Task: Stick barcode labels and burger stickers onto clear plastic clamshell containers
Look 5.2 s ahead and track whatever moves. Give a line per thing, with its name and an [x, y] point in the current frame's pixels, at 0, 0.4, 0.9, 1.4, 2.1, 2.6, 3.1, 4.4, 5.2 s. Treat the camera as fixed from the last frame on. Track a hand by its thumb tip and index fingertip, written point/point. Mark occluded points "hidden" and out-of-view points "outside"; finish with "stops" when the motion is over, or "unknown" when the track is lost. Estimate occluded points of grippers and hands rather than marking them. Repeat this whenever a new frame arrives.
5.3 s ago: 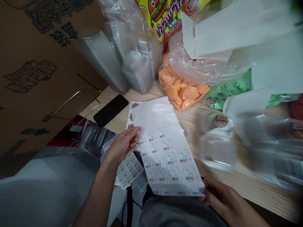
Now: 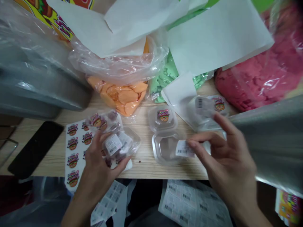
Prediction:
barcode label sheet: [192, 205] [192, 205] [192, 205] [192, 205] [192, 205] [192, 205] [192, 205] [186, 222] outside
clear clamshell container: [166, 134] [166, 134] [163, 131] [168, 134] [113, 134] [113, 134] hidden hidden hidden
clear clamshell container: hidden hidden hidden hidden [165, 136] [166, 134] [113, 134] [112, 130] [112, 130]
white barcode label: [185, 149] [167, 149] [170, 143] [169, 142] [120, 142] [120, 142] hidden hidden hidden
white barcode label: [205, 106] [174, 110] [178, 107] [238, 106] [171, 153] [171, 150] [120, 137] [117, 135] [117, 135]
right hand: [191, 143]/[213, 114] [172, 141]/[182, 115] [170, 139]/[184, 112] [220, 143]/[256, 116] [175, 145]/[172, 127] [183, 149]/[183, 130] [196, 168]/[194, 153] outside outside

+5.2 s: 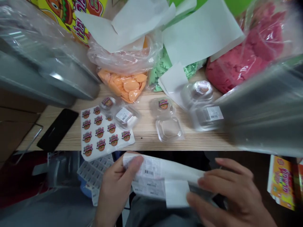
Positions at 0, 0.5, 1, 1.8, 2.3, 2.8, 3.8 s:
barcode label sheet: [163, 177] [162, 174] [176, 162] [168, 160] [181, 99] [221, 48] [221, 48]
white barcode label: hidden hidden [230, 103] [222, 131] hidden hidden [193, 102]
left hand: [140, 157]/[141, 161] [159, 178]/[160, 177] [153, 150]/[159, 152] [163, 146]/[175, 158] [157, 65]/[163, 85] [167, 114]/[162, 94] [164, 140]/[168, 135]
right hand: [208, 191]/[199, 202] [181, 168]/[179, 142] [205, 155]/[244, 117] [179, 151]/[182, 125] unknown

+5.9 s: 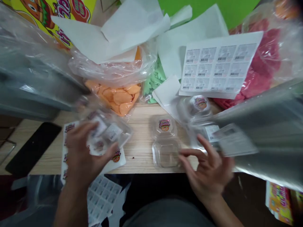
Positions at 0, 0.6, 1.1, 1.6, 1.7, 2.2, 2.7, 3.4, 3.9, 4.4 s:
barcode label sheet: [219, 65] [219, 65] [219, 65] [219, 65] [219, 65] [219, 65] [219, 65] [219, 65] [218, 66] [192, 154]
clear clamshell container: [165, 141] [163, 140] [165, 140] [103, 133] [108, 127] [107, 128] [107, 128] hidden hidden hidden
clear clamshell container: hidden hidden hidden [166, 138] [166, 138] [166, 138] [165, 136] [106, 127] [103, 123] [103, 123]
white barcode label: hidden [165, 154] [170, 154] [113, 133] [114, 133] [111, 134] [111, 134] hidden hidden hidden
white barcode label: [234, 141] [173, 120] [225, 141] [193, 142] [185, 153] [169, 152] [168, 147] [119, 133] hidden hidden
right hand: [181, 154]/[211, 140] [171, 150]/[179, 128] [198, 162]/[227, 154] [183, 164]/[198, 153] [189, 162]/[195, 155] [175, 150]/[176, 133] [188, 166]/[193, 149] [174, 162]/[172, 150] unknown

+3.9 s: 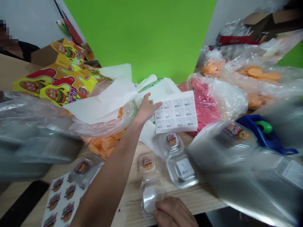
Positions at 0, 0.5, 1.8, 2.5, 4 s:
barcode label sheet: [176, 112] [158, 198] outside outside outside
clear clamshell container: [151, 182] [151, 182] [151, 182] [152, 180] [98, 180]
white barcode label: hidden hidden hidden [152, 200] [101, 193]

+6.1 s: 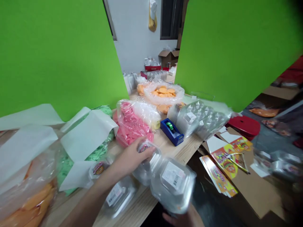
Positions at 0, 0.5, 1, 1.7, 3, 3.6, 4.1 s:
tall stack of clear clamshell containers: [163, 173] [172, 143] [172, 147] [173, 139] stops
left hand: [153, 147]/[147, 138] [167, 121]/[167, 118] [172, 133]/[160, 115] [166, 119]/[163, 114] [157, 129]/[152, 123] [156, 128]/[152, 124] [152, 126]/[148, 122]

